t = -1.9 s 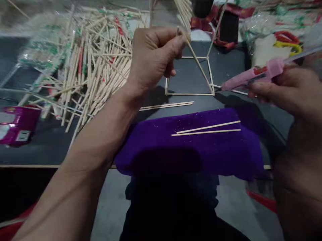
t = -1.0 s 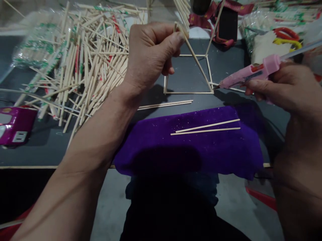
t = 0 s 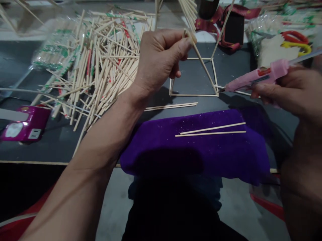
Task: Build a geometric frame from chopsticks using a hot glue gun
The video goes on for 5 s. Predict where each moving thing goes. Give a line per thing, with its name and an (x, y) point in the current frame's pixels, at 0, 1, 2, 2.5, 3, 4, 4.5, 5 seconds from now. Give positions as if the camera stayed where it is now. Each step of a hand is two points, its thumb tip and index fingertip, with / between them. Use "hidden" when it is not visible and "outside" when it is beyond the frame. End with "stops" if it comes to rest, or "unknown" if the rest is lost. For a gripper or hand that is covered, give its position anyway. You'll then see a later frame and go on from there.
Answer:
pink hot glue gun: (264, 77) (278, 66) hidden hidden hidden (280, 90) (321, 48) (317, 50)
wooden chopstick: (203, 64) (203, 68) (205, 70) (204, 69) (205, 70) (203, 65) (205, 63) (204, 67)
left hand: (207, 26)/(185, 60) (195, 41)/(191, 54) (194, 45)/(192, 57) (191, 46)/(193, 57) (191, 45)/(192, 57) (194, 42)/(189, 58) (195, 43)/(186, 57) (191, 46)/(187, 57)
right hand: (251, 85)/(262, 95) (260, 82)/(262, 93) (255, 11)/(248, 22) (248, 18)/(251, 27) (248, 19)/(249, 32) (267, 91)/(271, 94) (307, 46)/(304, 59) unknown

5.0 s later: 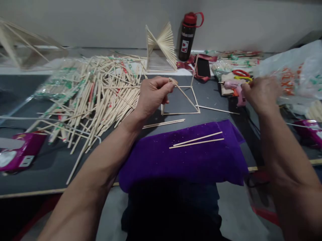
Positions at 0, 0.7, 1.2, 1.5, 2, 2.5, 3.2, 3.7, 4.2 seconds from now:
pink hot glue gun: (247, 84) (241, 88) stops
wooden chopstick: (217, 110) (217, 110) (217, 110) (217, 110) (217, 110) (217, 110) (217, 110) (215, 109) (219, 98)
left hand: (174, 83)/(172, 89) (175, 83)/(174, 88) (169, 74)/(169, 78) (172, 75)/(170, 81) (177, 74)/(170, 81) (168, 77)/(168, 82) (171, 75)/(169, 79) (173, 70)/(167, 79) (160, 48)/(146, 51)

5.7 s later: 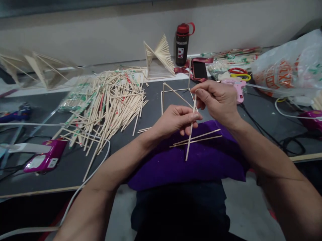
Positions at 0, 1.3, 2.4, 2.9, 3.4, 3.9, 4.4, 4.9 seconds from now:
wooden chopstick: (191, 127) (171, 103) (185, 121) (196, 142) (209, 117) (173, 68) (150, 42) (157, 48)
left hand: (211, 117)/(200, 122) (179, 87)/(183, 95) (196, 109)/(197, 115) (219, 134)/(214, 140) (213, 129)/(207, 137) (159, 43)/(159, 52) (165, 45)/(159, 49) (163, 50)/(156, 59)
right hand: (192, 88)/(189, 95) (213, 93)/(209, 90) (223, 98)/(222, 99) (222, 95)/(219, 94) (221, 95)/(225, 92) (210, 96)/(208, 94) (182, 89)/(188, 90) (221, 78)/(221, 84)

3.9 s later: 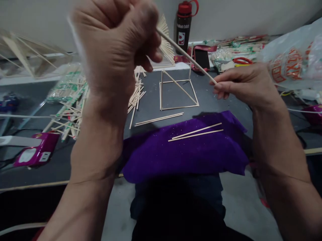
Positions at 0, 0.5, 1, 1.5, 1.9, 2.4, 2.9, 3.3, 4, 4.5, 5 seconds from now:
pink hot glue gun: (240, 74) (240, 74) (240, 74) (249, 66) (255, 60) (228, 73) (220, 82) (219, 84) (220, 82) stops
wooden chopstick: (174, 44) (143, 18) (150, 37) (166, 59) (168, 62) (172, 69) (175, 73) (177, 74) (178, 77) stops
left hand: (156, 13)/(156, 25) (164, 20)/(156, 26) (162, 31)/(154, 43) (180, 57)/(169, 64) (181, 61)/(172, 67) (184, 71)/(178, 75) (186, 77)/(181, 80) (186, 80)/(182, 80) (188, 81)/(183, 83) stops
right hand: (213, 87)/(211, 84) (183, 78)/(189, 79) (226, 68)/(225, 74) unknown

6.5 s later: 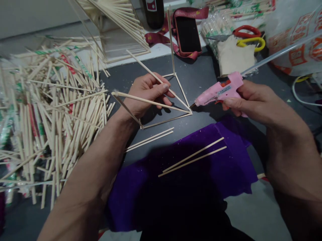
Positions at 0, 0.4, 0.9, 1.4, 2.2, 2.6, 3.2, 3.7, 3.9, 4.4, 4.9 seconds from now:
pink hot glue gun: (224, 91) (257, 64) (258, 59) (254, 61) stops
left hand: (177, 83)/(167, 87) (174, 83)/(166, 85) (178, 83)/(168, 86) (177, 85)/(168, 86) (178, 86)/(171, 88) (177, 87)/(170, 88) (180, 87)/(170, 89) (180, 88)/(170, 90) (181, 89)/(170, 90) (182, 89)/(172, 90) (182, 93)/(173, 92)
right hand: (220, 101)/(225, 106) (244, 75)/(248, 81) (248, 66)/(250, 70) (226, 77)/(224, 74) (194, 113)/(191, 111) stops

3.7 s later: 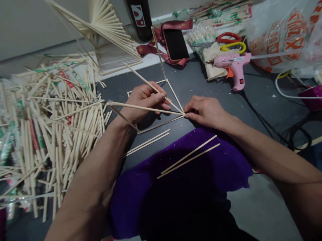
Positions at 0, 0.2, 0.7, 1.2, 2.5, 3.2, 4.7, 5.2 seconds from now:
wooden chopstick: (153, 88) (154, 87) (154, 87) (154, 84) (160, 89) (167, 85) (171, 82) (171, 81)
left hand: (171, 93)/(162, 96) (172, 94)/(163, 95) (174, 94)/(164, 96) (173, 97)/(166, 97) (175, 97)/(170, 101) (136, 38)/(137, 26) (158, 43)/(161, 40) (161, 45)/(161, 42)
right hand: (185, 114)/(183, 114) (185, 114)/(183, 114) (185, 114)/(183, 114) (186, 115)/(184, 114) (151, 78)/(150, 83) (152, 68)/(155, 75) (154, 59)/(163, 73) (155, 61)/(164, 73)

